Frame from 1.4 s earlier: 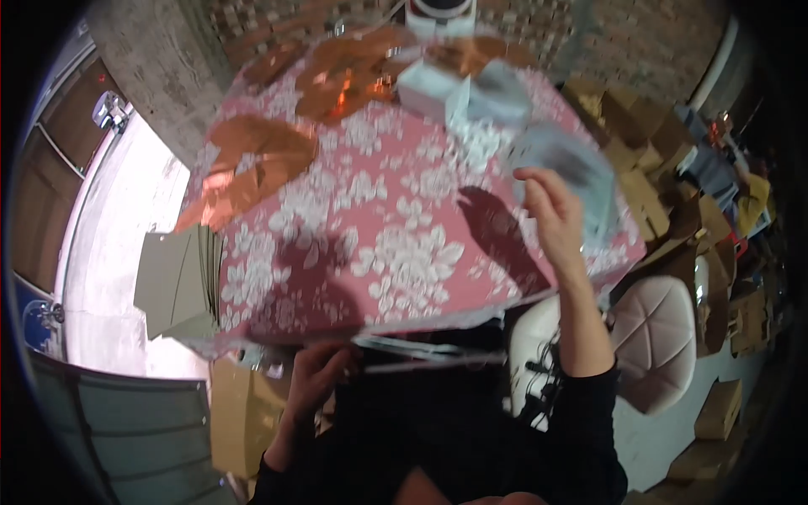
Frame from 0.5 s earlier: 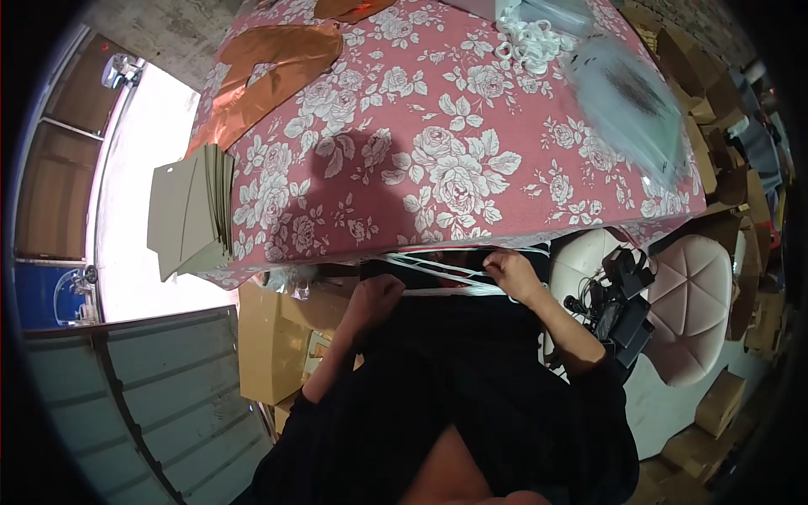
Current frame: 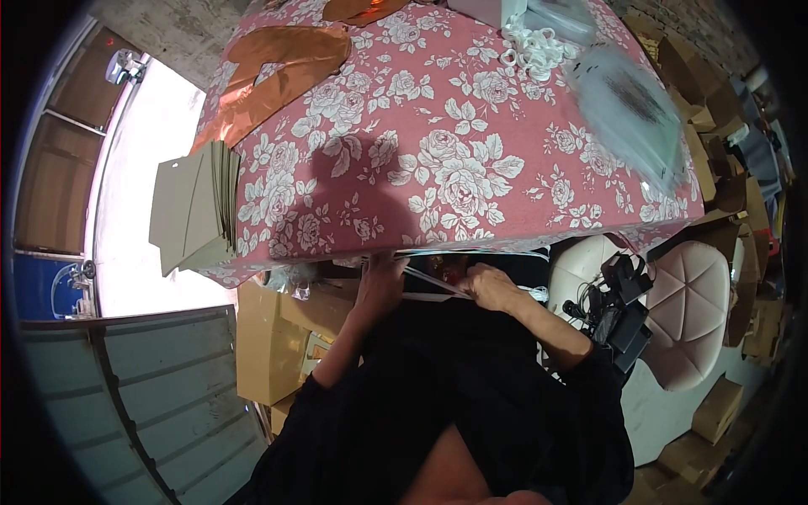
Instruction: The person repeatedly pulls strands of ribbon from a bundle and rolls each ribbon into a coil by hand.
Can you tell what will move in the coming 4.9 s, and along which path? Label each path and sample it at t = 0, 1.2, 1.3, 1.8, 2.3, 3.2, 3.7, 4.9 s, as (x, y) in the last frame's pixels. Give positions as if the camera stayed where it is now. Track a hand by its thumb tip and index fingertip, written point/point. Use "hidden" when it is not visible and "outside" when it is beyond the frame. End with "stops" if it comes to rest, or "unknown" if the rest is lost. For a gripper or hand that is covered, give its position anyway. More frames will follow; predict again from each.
bundle of white ribbon strands: (436, 294) (465, 293) (474, 292) (484, 296) stops
white ribbon: hidden hidden hidden hidden (467, 283) (500, 292) (498, 312) (482, 338)
left hand: (402, 273)/(404, 266) (445, 267)/(441, 270) (453, 268)/(448, 272) (459, 279)/(449, 278) (456, 287)/(463, 258) (469, 289)/(478, 293) (477, 345)/(495, 343) (449, 364)/(467, 356)
right hand: (475, 290)/(461, 284) (507, 293)/(502, 283) (508, 282)/(507, 274) (498, 253)/(504, 256) (488, 293)/(489, 283) (530, 275)/(517, 270) (512, 289)/(503, 289) (509, 290)/(504, 287)

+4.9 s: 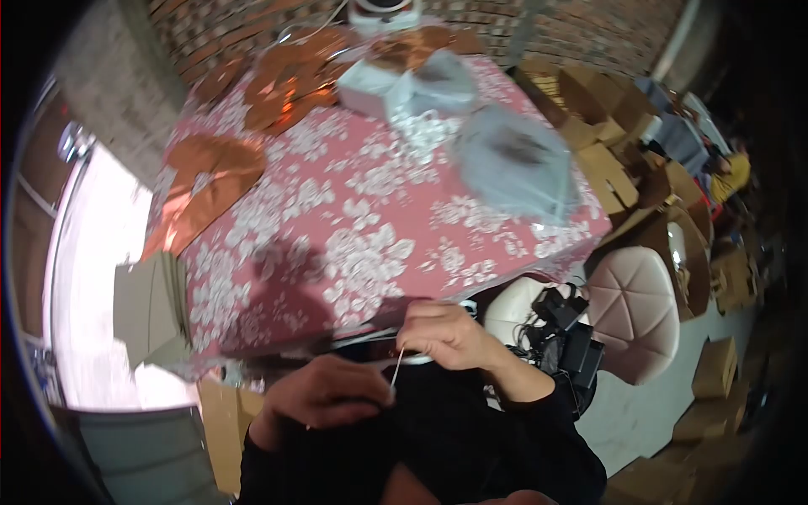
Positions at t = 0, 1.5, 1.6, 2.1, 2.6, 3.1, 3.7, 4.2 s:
white ribbon: (393, 389) (402, 337) (402, 328) (404, 349) (388, 318) (377, 332) (389, 355) (412, 268)
left hand: (370, 413)/(383, 404) (379, 372)/(403, 341) (385, 371)/(410, 336) (395, 362)/(404, 357) (384, 339)/(388, 319) (368, 337)/(386, 335) (373, 367)/(390, 369) (331, 358)/(347, 353)
right hand: (408, 349)/(404, 347) (407, 342)/(402, 340) (409, 333)/(402, 331) (400, 332)/(400, 334) (391, 336)/(387, 336) (390, 341)/(382, 353) (386, 364)/(396, 350) (422, 277)/(430, 276)

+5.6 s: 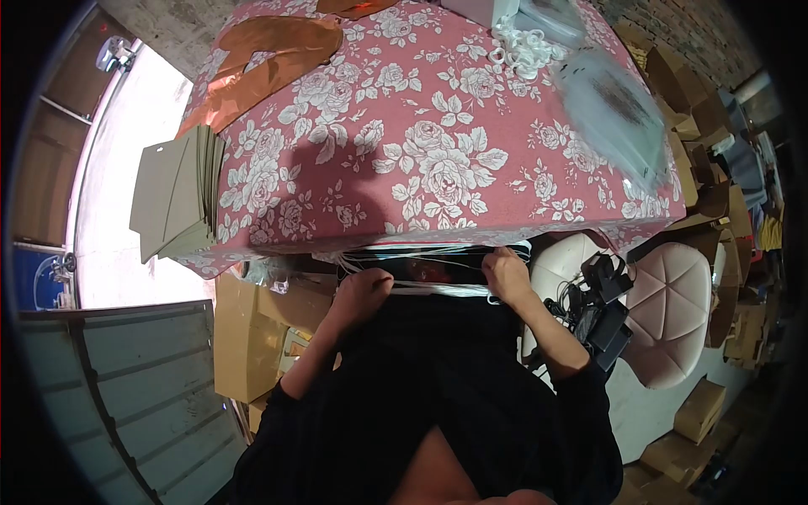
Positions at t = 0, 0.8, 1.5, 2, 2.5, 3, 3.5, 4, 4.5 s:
white ribbon: (442, 261) (480, 261) (481, 318) (470, 321) (456, 270) (454, 300) (457, 340) (464, 319) (483, 261)
left hand: (388, 281)/(387, 278) (477, 235)/(493, 233) (450, 315)/(459, 315) (447, 356)/(470, 336) (439, 286)/(457, 277) (440, 302)/(448, 292) (436, 360)/(452, 348) (439, 304)/(467, 288) (448, 314)/(478, 307)
right hand: (487, 268)/(488, 266) (485, 268)/(465, 276) (508, 294)/(497, 294) (476, 297)/(469, 298) (453, 324)/(448, 318) (459, 321)/(459, 315) (469, 280)/(471, 282) (495, 296)/(488, 290) (488, 304)/(481, 304)

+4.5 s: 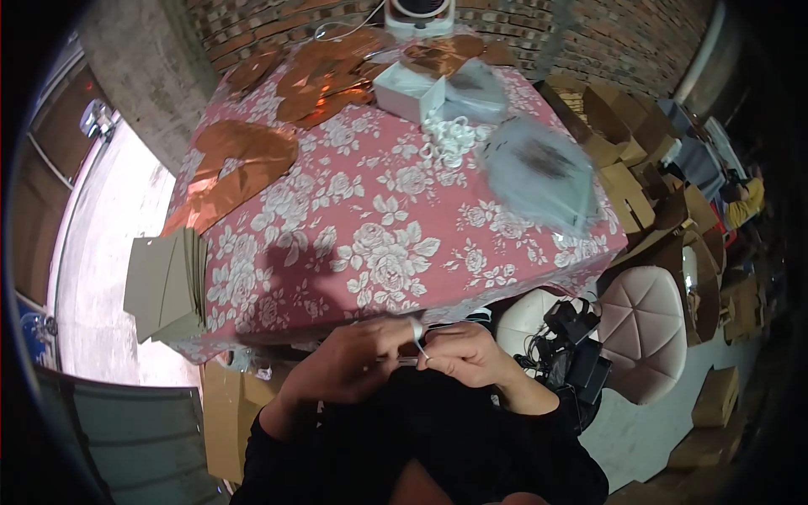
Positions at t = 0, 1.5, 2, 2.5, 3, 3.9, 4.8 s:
bundle of white ribbon strands: (407, 361) (407, 361) (407, 361) (407, 361) (407, 361) (391, 352) (403, 363)
white ribbon: (417, 331) (405, 311) (415, 331) (409, 333) (446, 239) hidden hidden
left hand: (392, 373)/(415, 366) (395, 317)/(410, 318) (404, 343)/(410, 331) (401, 338)/(408, 347) (319, 328)/(336, 331) (337, 357)/(347, 364) (413, 355)/(418, 354)
right hand: (429, 363)/(423, 365) (410, 330)/(398, 336) (413, 333)/(426, 335) (410, 337)/(412, 328) (459, 233)/(464, 238) (456, 362)/(459, 357) (417, 344)/(423, 341)

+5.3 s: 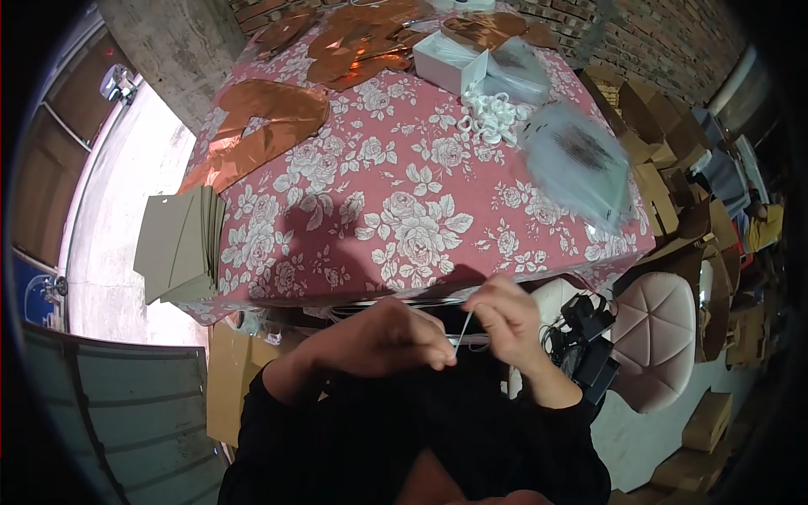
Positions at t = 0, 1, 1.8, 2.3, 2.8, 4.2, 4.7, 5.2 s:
white ribbon: (456, 350) (441, 332) (432, 390) (437, 348) (450, 306) (447, 285) (438, 308) (512, 162)
left hand: (439, 348)/(444, 350) (419, 353)/(427, 349) (408, 397)/(424, 383) (412, 373)/(433, 349) (426, 351)/(440, 325) (440, 305)/(447, 283) (432, 310)/(435, 322) (336, 286)/(355, 295)
right hand: (476, 305)/(468, 305) (448, 352)/(440, 354) (455, 347)/(451, 349) (470, 355)/(465, 355) (462, 345)/(458, 347) (443, 298)/(439, 300) (437, 317)/(438, 305) (524, 166)/(527, 174)

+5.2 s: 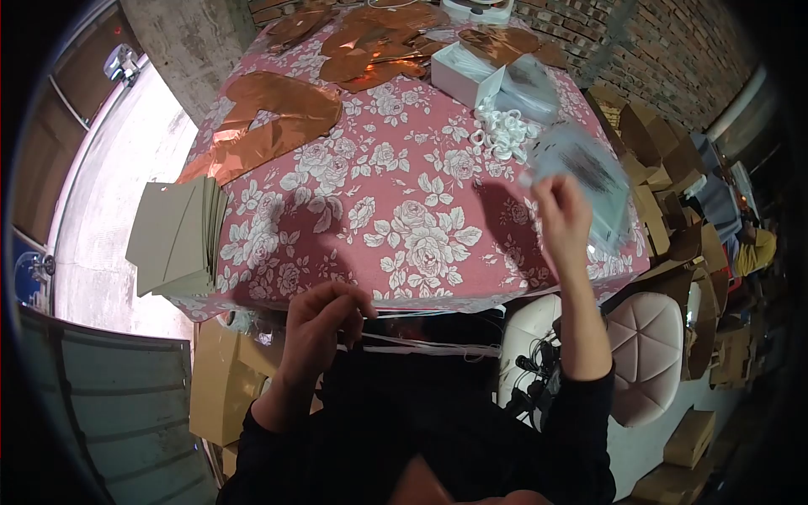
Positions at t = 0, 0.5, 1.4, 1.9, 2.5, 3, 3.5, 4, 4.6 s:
bundle of white ribbon strands: (427, 348) (414, 338) (421, 343) (448, 335) stops
white ribbon: hidden hidden (448, 326) (460, 340) (433, 335) (455, 370) (437, 317) (435, 351) (438, 353)
left hand: (348, 293)/(367, 303) (317, 309)/(333, 312) (373, 343)/(379, 349) (448, 362)/(462, 357) (418, 338)/(432, 332) (423, 372)/(447, 368) (411, 347)/(434, 334) (408, 394)/(433, 383) (399, 388)/(445, 362)
right hand: (538, 185)/(540, 194) (546, 215)/(531, 212) (470, 343)/(471, 341) (460, 324)/(456, 322) (439, 376)/(431, 374) (480, 353)/(470, 356) (459, 380)/(451, 379) (458, 355)/(454, 353) (460, 351)/(453, 351)

